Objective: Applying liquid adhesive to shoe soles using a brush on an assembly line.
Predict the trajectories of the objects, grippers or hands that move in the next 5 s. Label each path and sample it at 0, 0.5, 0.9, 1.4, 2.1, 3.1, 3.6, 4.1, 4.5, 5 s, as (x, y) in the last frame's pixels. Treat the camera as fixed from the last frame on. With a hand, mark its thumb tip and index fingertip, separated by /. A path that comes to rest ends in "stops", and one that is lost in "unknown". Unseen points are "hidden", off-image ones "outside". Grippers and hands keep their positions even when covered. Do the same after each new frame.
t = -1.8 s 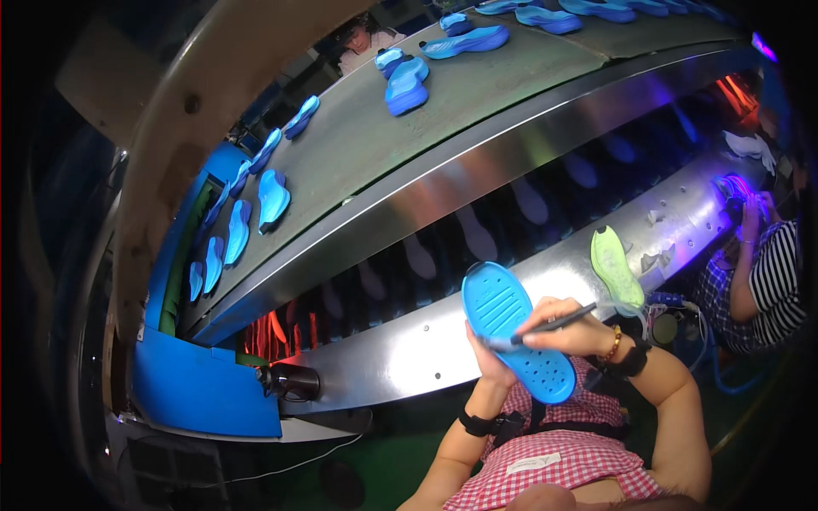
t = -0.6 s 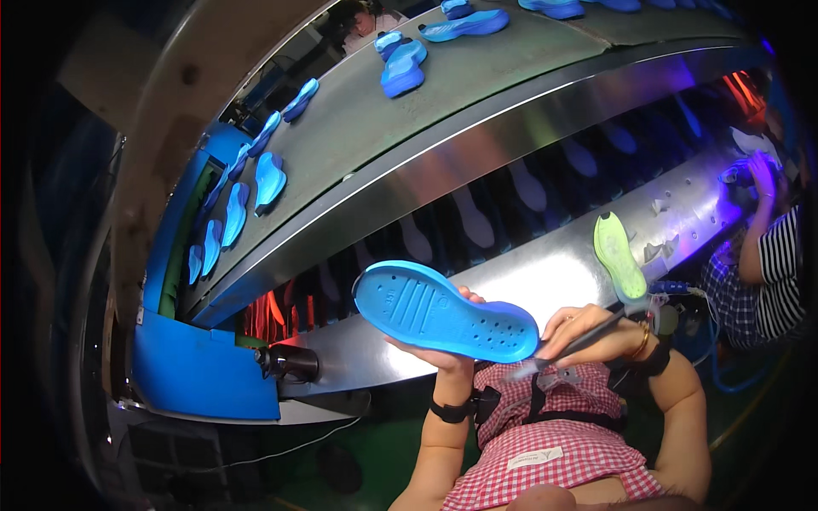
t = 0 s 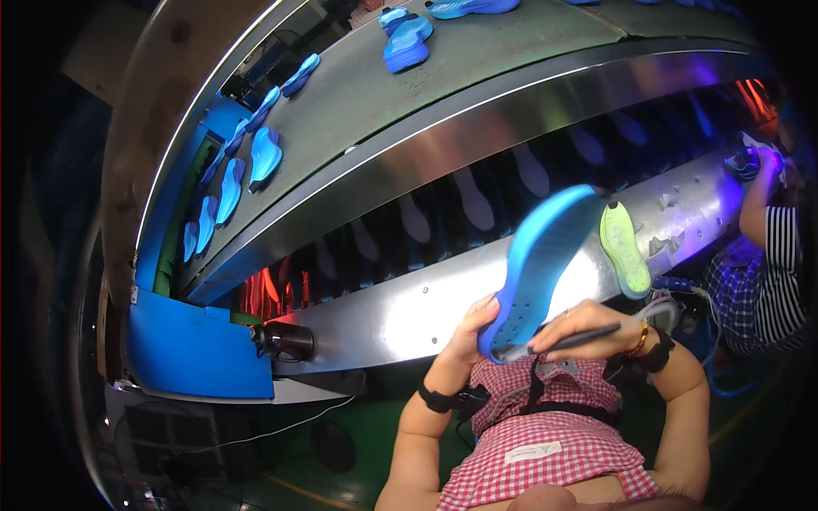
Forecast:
black-handled glue brush: (562, 342) (585, 326) (592, 329) (560, 292) (573, 325) (574, 317) (578, 307) (596, 327) (601, 305) (609, 290)
blue shoe sole: (537, 271) (542, 311) (524, 306) (505, 309) (474, 292) (478, 244) (485, 232) (558, 270) (555, 292) (545, 286)
left hand: (491, 301)/(521, 289) (500, 310)/(528, 312) (453, 326)/(480, 311) (452, 292)/(502, 265) (415, 296)/(460, 251) (453, 288)/(491, 250) (455, 278)/(494, 244) (522, 278)/(542, 270) (522, 289)/(539, 291) (522, 289)/(536, 290)
right hand: (560, 357)/(545, 346) (589, 340)/(568, 334) (589, 342)/(577, 335) (549, 305)/(542, 291) (553, 341)/(544, 326) (563, 331)/(554, 318) (571, 325)/(559, 312) (596, 339)/(576, 336) (610, 317)/(587, 314) (609, 309)/(590, 300)

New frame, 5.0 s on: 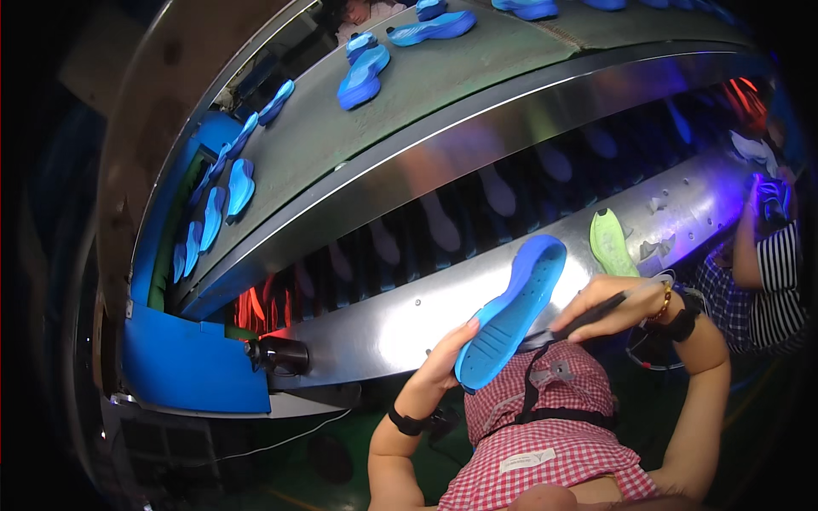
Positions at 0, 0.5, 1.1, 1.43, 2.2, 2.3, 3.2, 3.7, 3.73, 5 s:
black-handled glue brush: (575, 322) (572, 245) (576, 283) (577, 276) (586, 262) (585, 260) (550, 269) (563, 327) (562, 312) (566, 321)
blue shoe sole: (514, 312) (522, 295) (300, 154) (281, 160) stops
blue shoe sole: (363, 77) (363, 77) (363, 77) (359, 72) (373, 142) (372, 165) (534, 319) (509, 312) (516, 314) (461, 301)
left hand: (484, 320)/(504, 316) (487, 311)/(513, 300) (270, 210)/(292, 173) (367, 102)/(333, 96) (341, 177)/(311, 170) (344, 210)/(327, 205) (479, 307)/(540, 287) (458, 307)/(508, 286) (463, 306)/(511, 285) (402, 327)/(457, 277)
right hand: (575, 342)/(554, 333) (565, 250)/(560, 239) (585, 283)/(575, 277) (583, 276)/(573, 270) (581, 273)/(574, 255) (579, 269)/(570, 253) (545, 277)/(539, 268) (558, 344)/(545, 332) (556, 331)/(545, 318) (561, 340)/(551, 328)

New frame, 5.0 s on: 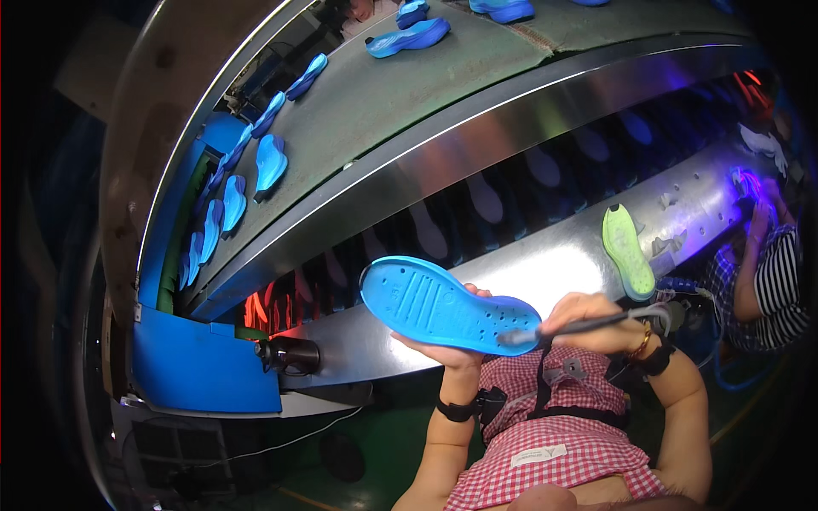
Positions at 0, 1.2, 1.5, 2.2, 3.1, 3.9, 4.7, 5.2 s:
black-handled glue brush: (565, 328) (603, 346) (600, 335) (566, 298) (571, 319) (568, 317) (592, 350) (614, 329)
blue shoe sole: (450, 310) (549, 318) (539, 318) (516, 315) (485, 303) (486, 255) (515, 237) (568, 295)
left hand: (391, 336)/(448, 282) (512, 321)/(534, 320) (488, 327)/(517, 320) (468, 296)/(520, 274) (424, 314)/(472, 271) (449, 310)/(489, 263) (469, 282)/(508, 257) (530, 298)/(548, 302)
right hand: (559, 349)/(548, 336) (597, 356)/(575, 356) (603, 348)/(585, 346) (560, 307)/(553, 298) (563, 336)/(554, 320) (568, 326)/(558, 318) (583, 354)/(572, 347) (616, 339)/(594, 341)

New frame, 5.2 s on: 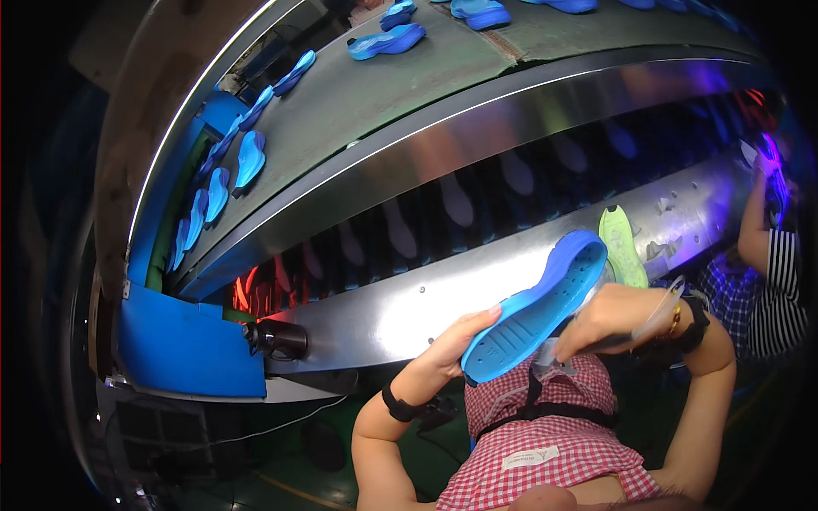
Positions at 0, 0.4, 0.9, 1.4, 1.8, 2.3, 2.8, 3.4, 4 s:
black-handled glue brush: (585, 347) (593, 313) (579, 266) (601, 302) (596, 275) (595, 261) (597, 259) (596, 269) (610, 249)
blue shoe sole: (537, 307) (532, 304) (533, 272) (508, 257) (311, 128) stops
blue shoe sole: (386, 42) (386, 42) (386, 42) (386, 42) (386, 42) (402, 30) (434, 38) (471, 50) (427, 114)
left hand: (497, 306)/(520, 310) (493, 310)/(514, 312) (493, 291)/(521, 280) (455, 287)/(483, 272) (290, 173)/(329, 140) (396, 49)/(375, 49) (367, 85)/(364, 77) (474, 53)/(466, 43) (393, 172)/(370, 162)
right hand: (587, 358)/(562, 359) (596, 326)/(576, 321) (577, 275)/(566, 268) (606, 313)/(591, 303) (606, 276)/(594, 269) (604, 261)/(595, 256) (600, 270)/(590, 263) (598, 279)/(587, 272) (611, 256)/(604, 243)

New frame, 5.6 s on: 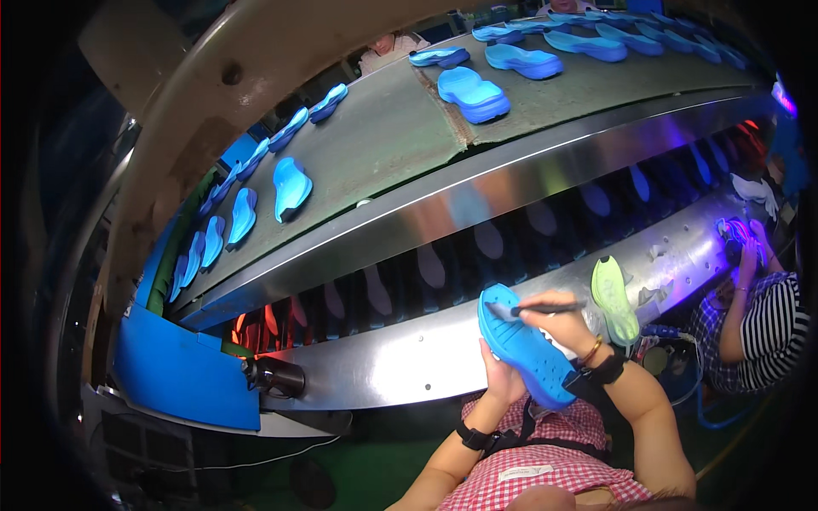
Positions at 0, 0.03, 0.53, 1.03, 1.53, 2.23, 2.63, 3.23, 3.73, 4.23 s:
black-handled glue brush: (534, 309) (530, 319) (540, 327) (552, 341) (557, 385) (560, 351) (563, 359) (582, 363) (601, 374) (556, 383)
blue shoe sole: (525, 349) (525, 347) (518, 346) (504, 341) (450, 338) (453, 326) (517, 300) (542, 353) (520, 352) (502, 348)
left hand: (475, 339)/(528, 320) (475, 338)/(525, 318) (462, 337)/(516, 316) (450, 340)/(500, 313) (400, 358)/(442, 308) (397, 352)/(448, 298) (469, 339)/(505, 319) (494, 353)/(525, 350) (455, 351)/(483, 341) (447, 338)/(496, 316)
right hand: (526, 320)/(522, 307) (522, 326)/(518, 312) (531, 342)/(524, 330) (539, 354)/(531, 343) (543, 396)/(537, 387) (553, 366)/(542, 356) (556, 381)/(544, 369) (587, 374)/(568, 370) (595, 388)/(584, 379) (553, 385)/(548, 379)

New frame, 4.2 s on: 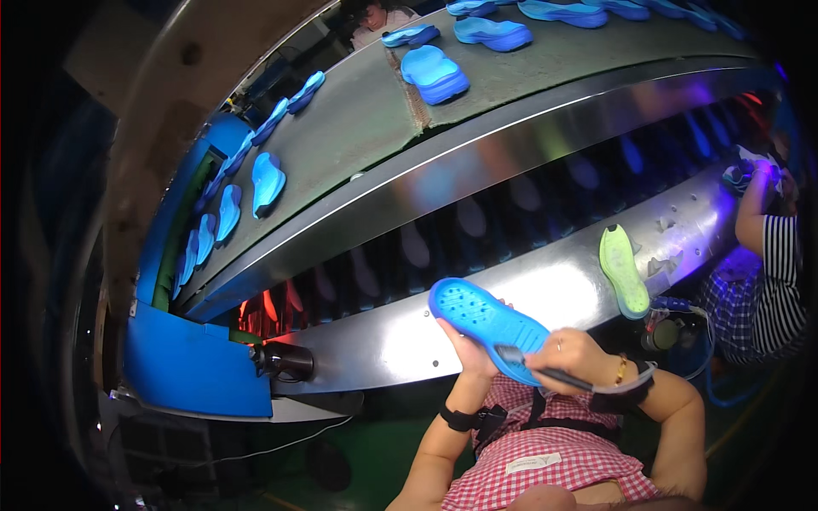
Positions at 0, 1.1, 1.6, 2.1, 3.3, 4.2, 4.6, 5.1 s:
black-handled glue brush: (547, 370) (575, 343) (556, 348) (569, 364) (606, 339) (585, 265) (564, 341) (601, 290)
blue shoe sole: (492, 330) (461, 321) (464, 277) (477, 264) (538, 316) (540, 299) (522, 288) (341, 140)
left hand: (433, 319)/(485, 295) (379, 328)/(444, 276) (436, 323)/(473, 285) (440, 309)/(476, 277) (501, 329)/(517, 326) (508, 322)/(531, 308) (497, 310)/(517, 297) (345, 168)/(369, 143)
right hand: (544, 373)/(537, 366) (571, 362)/(560, 349) (550, 361)/(543, 349) (559, 379)/(553, 370) (604, 354)/(588, 348) (576, 272)/(576, 254) (565, 348)/(551, 335) (624, 276)/(602, 281)

